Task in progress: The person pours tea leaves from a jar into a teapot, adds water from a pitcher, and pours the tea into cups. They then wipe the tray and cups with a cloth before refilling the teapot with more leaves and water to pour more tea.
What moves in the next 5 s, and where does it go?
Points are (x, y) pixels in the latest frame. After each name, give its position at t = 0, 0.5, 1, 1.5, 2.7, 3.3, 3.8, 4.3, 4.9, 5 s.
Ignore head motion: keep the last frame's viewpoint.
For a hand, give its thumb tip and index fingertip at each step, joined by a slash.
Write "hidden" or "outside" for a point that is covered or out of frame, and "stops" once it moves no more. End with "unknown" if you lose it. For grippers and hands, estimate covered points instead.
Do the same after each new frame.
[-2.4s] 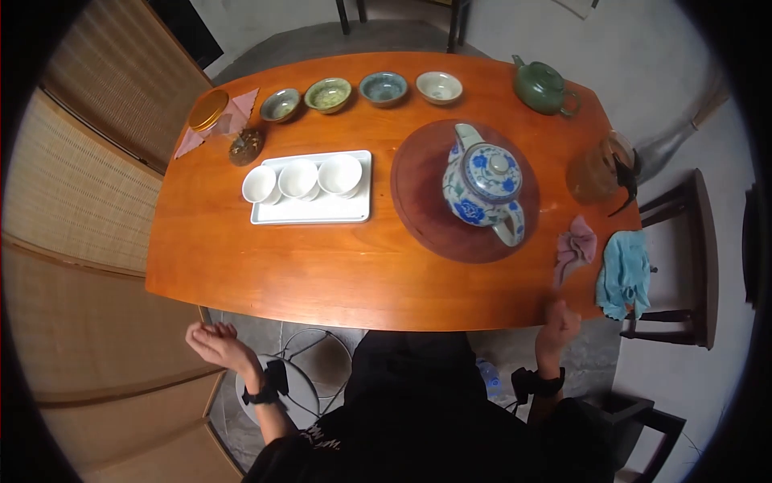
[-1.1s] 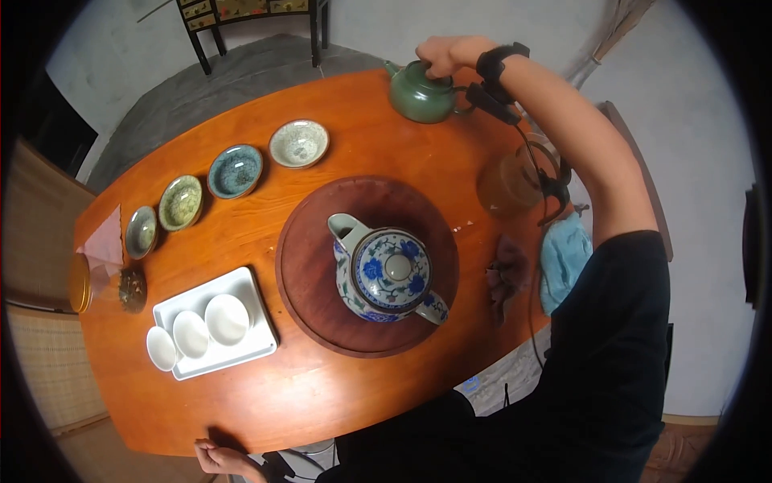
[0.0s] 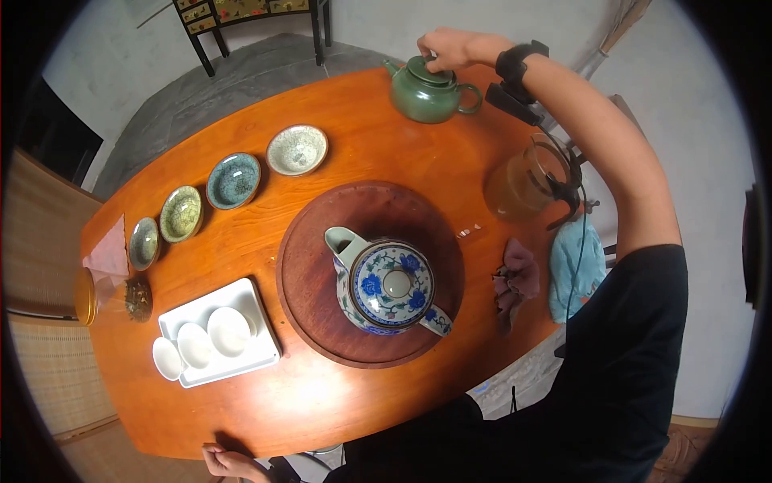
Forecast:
clear tea leaf jar: (116, 297) (116, 297) (116, 297) (119, 303) hidden hidden (111, 344) (118, 319) stops
gold jar lid: (84, 296) (84, 296) (84, 296) (86, 299) outside outside (77, 337) (88, 319) stops
blue and white teapot lid: (392, 283) (392, 283) (392, 283) (392, 283) (392, 283) (392, 283) (392, 283) (390, 295) (492, 293) (488, 295)
left hand: (216, 449)/(220, 455) (219, 449)/(220, 453) (192, 451)/(196, 458) (109, 321)/(84, 298) outside/(322, 467) outside (111, 356)/(86, 336) (124, 334)/(102, 319) stops
right hand: (430, 69)/(429, 54) (426, 76)/(427, 60) (501, 74)/(520, 66) (513, 412)/(537, 416) outside outside (401, 350)/(429, 302) (381, 299)/(395, 267) (507, 279)/(501, 286) (502, 280)/(496, 287)

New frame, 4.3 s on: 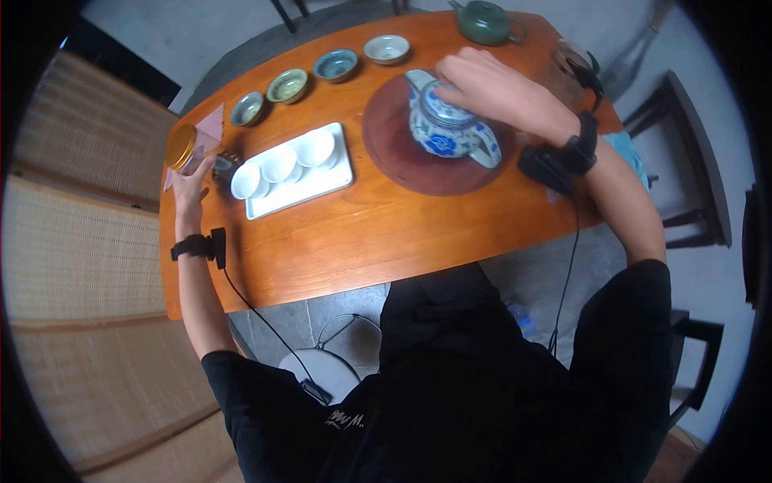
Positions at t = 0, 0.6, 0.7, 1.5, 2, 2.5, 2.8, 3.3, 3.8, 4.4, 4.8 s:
clear tea leaf jar: (206, 158) (208, 159) (208, 159) (208, 162) (159, 187) (385, 290) (403, 287) (414, 319) (413, 316) (359, 203) (377, 61)
gold jar lid: (181, 146) (181, 149) (180, 148) (180, 148) (123, 176) (402, 253) (424, 264) (424, 322) (435, 314) (530, 221) (524, 215)
blue and white teapot lid: (448, 104) (535, 156) (532, 158) (530, 167) stops
left hand: (212, 157)/(191, 155) (211, 159)/(191, 154) (212, 159)/(190, 154) (211, 159)/(189, 154) (160, 186)/(143, 175) (431, 312)/(382, 216) (442, 313)/(402, 225) (439, 346)/(444, 264) (446, 338)/(412, 260) (399, 270)/(332, 159) (385, 107)/(381, 26)
right hand: (439, 87)/(451, 78) (547, 142)/(543, 150) (543, 145)/(540, 153) (570, 151)/(568, 163) (584, 158)/(588, 166) (428, 299)/(421, 210) (450, 311)/(401, 250) (479, 360)/(421, 354) (449, 338)/(404, 311) (509, 270)/(523, 188) (506, 241)/(528, 183)

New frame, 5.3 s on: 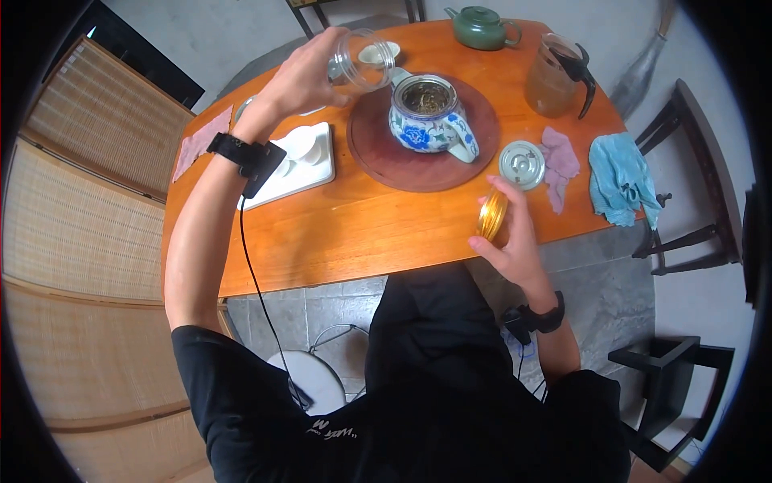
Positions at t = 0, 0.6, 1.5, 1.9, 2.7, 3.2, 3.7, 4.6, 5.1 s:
clear tea leaf jar: (350, 64) (367, 65) (327, 228) (338, 316) hidden hidden (367, 373) (157, 200) (199, 160)
gold jar lid: (492, 217) (492, 219) (502, 218) (341, 318) (374, 427) (387, 420) (357, 388) (124, 183) (176, 147)
left hand: (347, 97)/(347, 34) (358, 89)/(366, 31) (330, 268)/(321, 140) (372, 356)/(376, 280) (376, 424)/(423, 401) (378, 418)/(420, 402) (372, 410)/(394, 371) (147, 187)/(135, 177) (195, 152)/(182, 148)
right hand: (469, 240)/(494, 182) (468, 241)/(493, 183) (496, 308)/(460, 203) (412, 335)/(346, 346) (408, 438)/(393, 442) (406, 448)/(392, 444) (373, 431)/(339, 417) (439, 246)/(423, 214) (551, 191)/(550, 160)

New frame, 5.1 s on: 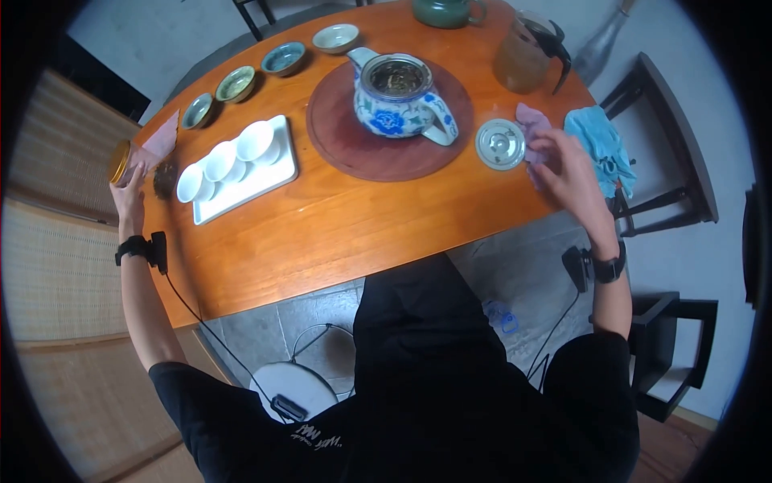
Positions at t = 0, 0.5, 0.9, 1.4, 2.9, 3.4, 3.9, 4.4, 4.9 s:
glass pitcher with black handle: (527, 54) (527, 54) (525, 55) (516, 60) (458, 53) (451, 49) (457, 51) (456, 50) (467, 43)
left hand: (141, 164)/(128, 163) (104, 235)/(111, 231) (261, 260)/(261, 295) (267, 249)/(270, 284) (263, 249)/(257, 283) (263, 249)/(257, 282) unknown
right hand: (540, 169)/(538, 137) (564, 87)/(573, 80) (556, 52)/(563, 60) (548, 55)/(547, 56) (477, 52)/(481, 42) (464, 48)/(481, 36) (475, 47)/(480, 21) (475, 46)/(478, 20) (499, 28)/(502, 35)

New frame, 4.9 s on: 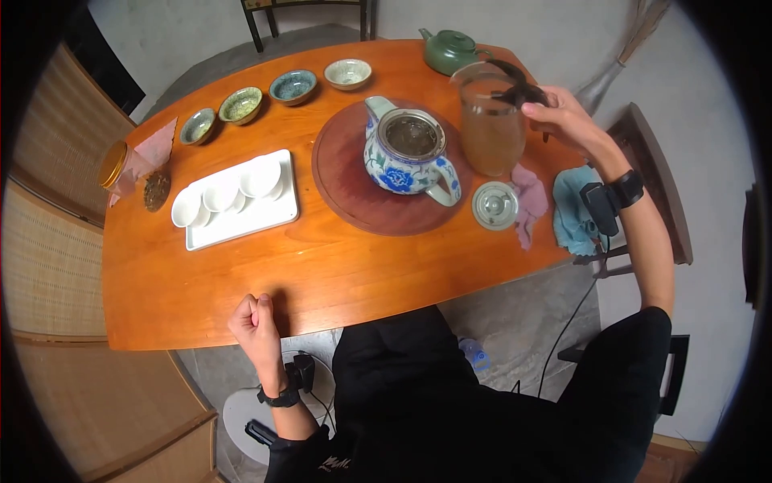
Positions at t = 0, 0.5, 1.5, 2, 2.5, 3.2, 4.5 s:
blue and white teapot lid: (495, 205) (495, 205) (490, 209) (483, 210) (491, 207) (416, 122) (412, 133)
glass pitcher with black handle: (492, 118) (539, 108) stops
right hand: (521, 103)/(519, 107) (557, 102)/(563, 110) (506, 223)/(505, 191) (494, 222)/(498, 179) (500, 218)/(504, 188) (437, 114)/(433, 105) (445, 142)/(435, 173)

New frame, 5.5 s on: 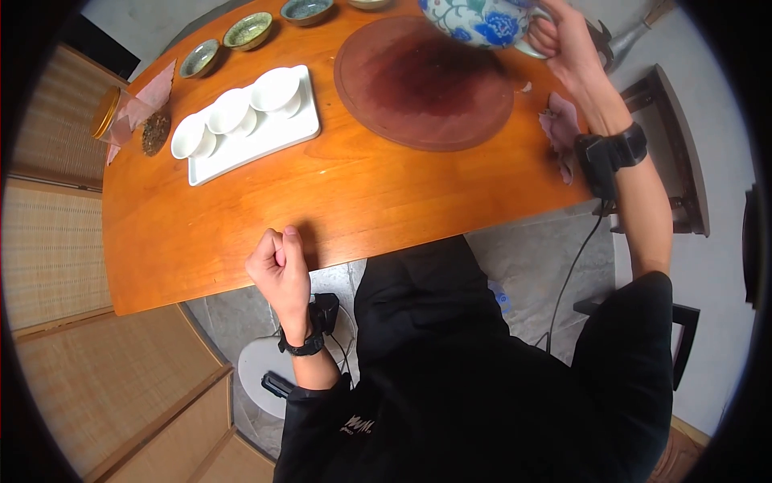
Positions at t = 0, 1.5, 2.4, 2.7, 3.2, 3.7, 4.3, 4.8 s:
blue and white floral teapot: (479, 14) (424, 47) (361, 55) (357, 58) (362, 57) (357, 52) (356, 45) (352, 46)
blue and white teapot lid: hidden (435, 17) (343, 31) (335, 36) (335, 36) (324, 37) (317, 32) (311, 35)
left hand: (287, 224)/(279, 264) (290, 226)/(282, 265) (292, 228)/(286, 263) (291, 228)/(284, 264) (283, 185)/(243, 134) (296, 161)/(263, 109) stops
right hand: outside/(529, 2) (463, 5)/(488, 34) (359, 7)/(407, 18) (347, 11)/(393, 26) (345, 13)/(388, 32) (330, 17)/(376, 28) (317, 9)/(362, 13) (306, 13)/(355, 14)

